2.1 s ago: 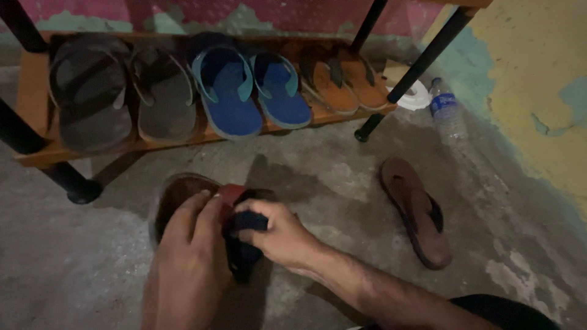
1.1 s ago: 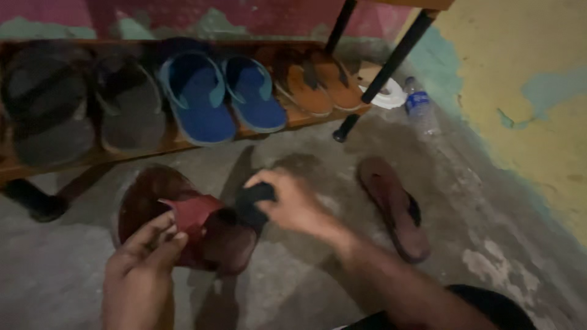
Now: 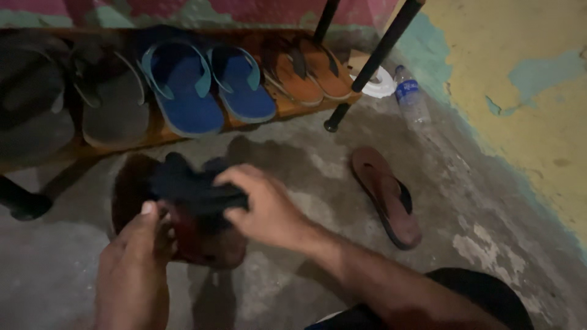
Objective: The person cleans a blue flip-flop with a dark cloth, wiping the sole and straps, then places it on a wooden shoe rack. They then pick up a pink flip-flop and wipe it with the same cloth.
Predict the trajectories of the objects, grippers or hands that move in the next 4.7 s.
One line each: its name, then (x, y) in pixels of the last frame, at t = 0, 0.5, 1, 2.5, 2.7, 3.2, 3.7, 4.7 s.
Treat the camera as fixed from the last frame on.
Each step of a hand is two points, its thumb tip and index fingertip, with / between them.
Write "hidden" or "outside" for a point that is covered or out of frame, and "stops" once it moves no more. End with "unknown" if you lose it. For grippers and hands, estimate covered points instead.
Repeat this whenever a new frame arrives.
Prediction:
maroon flip-flop with red strap: (179, 222) (169, 227) (163, 215) (164, 238) (169, 239) (165, 241) (161, 248) (155, 243)
dark cloth: (194, 190) (166, 203) (205, 270) (274, 197) (264, 210) (249, 164) (256, 218) (201, 241)
left hand: (144, 202)/(169, 208) (100, 195)/(161, 205) (97, 202)/(134, 223) (108, 222)/(136, 236) (114, 218)/(136, 253) (118, 215)/(147, 221) (113, 224)/(144, 230) (114, 223)/(144, 219)
right hand: (232, 211)/(222, 184) (216, 230)/(193, 196) (220, 266)/(198, 245) (278, 195)/(283, 181) (268, 205)/(269, 182) (268, 149)/(272, 125) (275, 203)/(263, 195) (226, 267)/(196, 244)

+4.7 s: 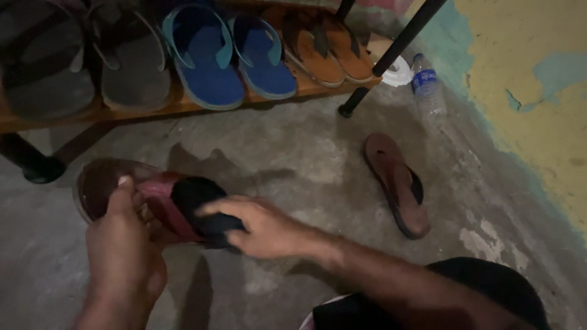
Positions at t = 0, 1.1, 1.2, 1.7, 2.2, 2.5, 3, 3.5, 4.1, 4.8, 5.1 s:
maroon flip-flop with red strap: (160, 206) (191, 196) (191, 199) (195, 196) (195, 216) (185, 214) (184, 213) (185, 214) (179, 228) (155, 244) (149, 246)
dark cloth: (206, 209) (246, 207) (249, 220) (227, 228) (219, 239) (216, 240) (225, 234) (239, 182) (237, 252) (268, 215) (239, 140)
left hand: (120, 182)/(150, 182) (173, 202)/(180, 180) (175, 200)/(182, 178) (219, 190)/(172, 190) (208, 197)/(147, 199) (209, 195)/(166, 203) (196, 199)/(135, 206) (186, 205)/(131, 204) (184, 219)/(119, 214) (188, 241)/(164, 197) (193, 222)/(172, 203)
right hand: (230, 236)/(201, 212) (225, 204)/(224, 171) (225, 213)/(225, 183) (216, 212)/(210, 196) (211, 236)/(207, 209) (203, 236)/(198, 205) (210, 230)/(207, 195) (248, 162)/(235, 134) (248, 249)/(233, 240) (270, 203)/(259, 197) (258, 151)/(247, 121)

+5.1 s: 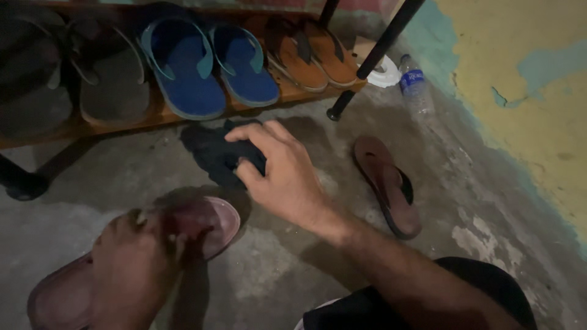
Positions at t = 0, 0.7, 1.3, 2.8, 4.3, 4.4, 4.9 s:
maroon flip-flop with red strap: (138, 261) (136, 258) (122, 247) (115, 226) (133, 226) (128, 230) (159, 244)
dark cloth: (223, 152) (204, 224) (195, 223) (244, 222) (216, 192) (246, 202) (244, 178)
left hand: (183, 235)/(160, 216) (155, 234)/(146, 235) (163, 226)/(157, 236) (148, 213)/(148, 216) (193, 222)/(178, 232) (188, 219)/(173, 229) (148, 205)/(168, 226)
right hand: (243, 163)/(230, 133) (230, 234)/(217, 211) (214, 236)/(192, 208) (261, 206)/(256, 200) (245, 198)/(224, 186) (273, 195)/(258, 188) (240, 165)/(243, 152)

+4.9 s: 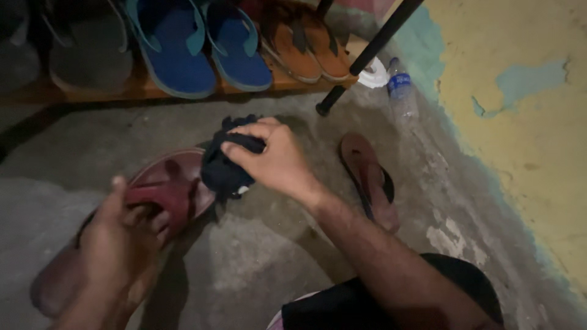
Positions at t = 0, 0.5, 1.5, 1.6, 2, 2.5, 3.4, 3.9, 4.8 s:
maroon flip-flop with red strap: (128, 225) (134, 235) (176, 214) (157, 215) (132, 199) (125, 172) (106, 191) (124, 203) (132, 194)
dark cloth: (229, 163) (190, 221) (172, 211) (173, 192) (151, 180) (164, 192) (164, 164) (157, 199) (144, 199)
left hand: (121, 181)/(139, 208) (143, 191)/(168, 208) (109, 188)/(168, 180) (88, 189)/(158, 172) (76, 179)/(132, 165) (114, 170)/(141, 157) (87, 173)/(123, 148) (105, 188)/(141, 164) (91, 185)/(138, 169)
right hand: (227, 149)/(231, 137) (195, 221)/(187, 210) (195, 204)/(157, 198) (209, 185)/(176, 172) (195, 176)/(174, 145) (191, 186)/(177, 159) (187, 166)/(188, 113) (151, 217)/(150, 154) (159, 207)/(143, 161)

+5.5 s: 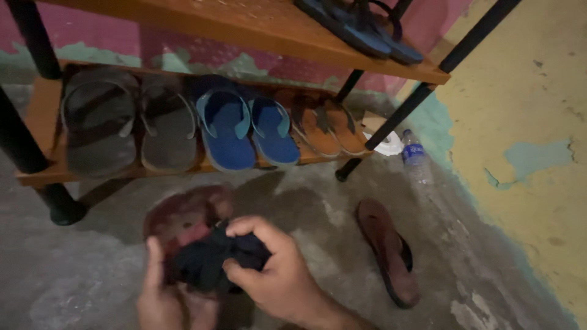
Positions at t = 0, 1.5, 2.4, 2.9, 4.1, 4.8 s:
maroon flip-flop with red strap: (191, 252) (195, 250) (193, 250) (188, 238) (192, 262) (189, 269)
dark cloth: (216, 260) (246, 256) (224, 254) (231, 284) (233, 247) (240, 232)
left hand: (149, 247)/(189, 231) (162, 242)/(196, 244) (169, 241)/(201, 227) (157, 235)/(192, 224) (193, 250)/(216, 241) (219, 263)/(207, 233)
right hand: (228, 267)/(232, 238) (245, 257)/(237, 237) (246, 256)/(240, 235) (223, 288)/(224, 271) (249, 249)/(247, 221) (262, 240)/(263, 215)

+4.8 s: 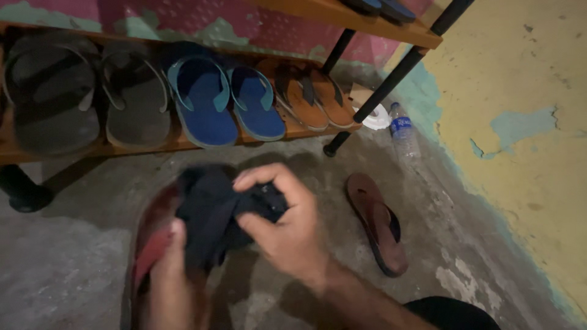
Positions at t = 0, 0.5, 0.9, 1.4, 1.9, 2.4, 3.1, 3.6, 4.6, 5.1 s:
maroon flip-flop with red strap: (165, 252) (173, 248) (181, 245) (180, 257) (183, 261) (182, 281) (196, 270) stops
dark cloth: (218, 211) (223, 234) (236, 214) (255, 200) (243, 224) (225, 245) (225, 246) (228, 249) (251, 240) (208, 262)
left hand: (198, 244)/(185, 212) (198, 231)/(213, 243) (190, 224)/(212, 245) (226, 239)/(219, 234) (241, 262)/(225, 238) (258, 284)/(248, 253) (257, 282)/(249, 262) (267, 288)/(257, 266) (258, 280)/(241, 248) (260, 286)/(246, 262)
right hand: (245, 219)/(244, 191) (241, 229)/(229, 201) (237, 239)/(230, 204) (266, 188)/(263, 167) (256, 217)/(239, 194) (198, 288)/(185, 280) (232, 254)/(208, 240) (239, 253)/(205, 241) (263, 231)/(237, 216) (215, 303)/(188, 291)

